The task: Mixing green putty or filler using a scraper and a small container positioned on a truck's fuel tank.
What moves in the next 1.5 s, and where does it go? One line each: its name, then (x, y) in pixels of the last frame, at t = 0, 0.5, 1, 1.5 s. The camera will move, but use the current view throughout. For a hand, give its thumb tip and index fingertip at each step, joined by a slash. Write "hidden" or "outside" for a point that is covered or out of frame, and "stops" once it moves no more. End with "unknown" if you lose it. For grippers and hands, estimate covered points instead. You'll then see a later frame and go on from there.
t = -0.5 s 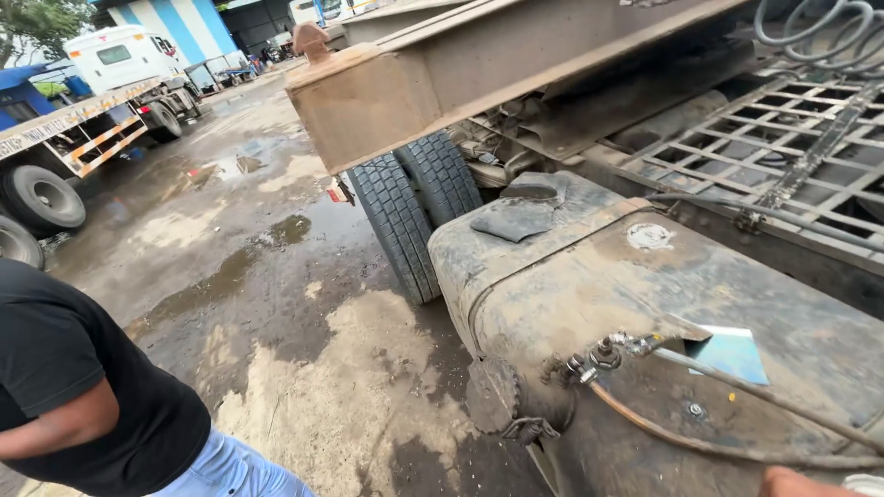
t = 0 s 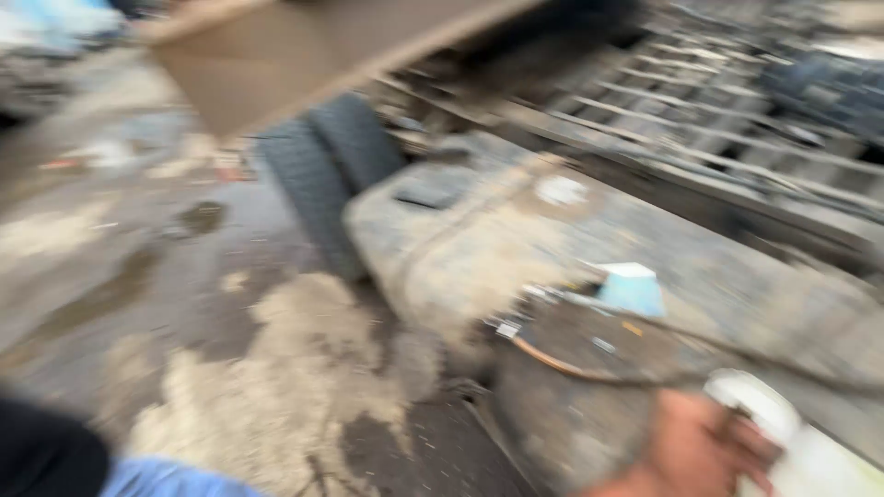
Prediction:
thin stirring stick: (725, 421) (669, 426) (661, 421) (693, 407)
left hand: (708, 441)/(706, 469) (681, 429)/(681, 464) (666, 432)/(673, 462) (705, 420)/(691, 463)

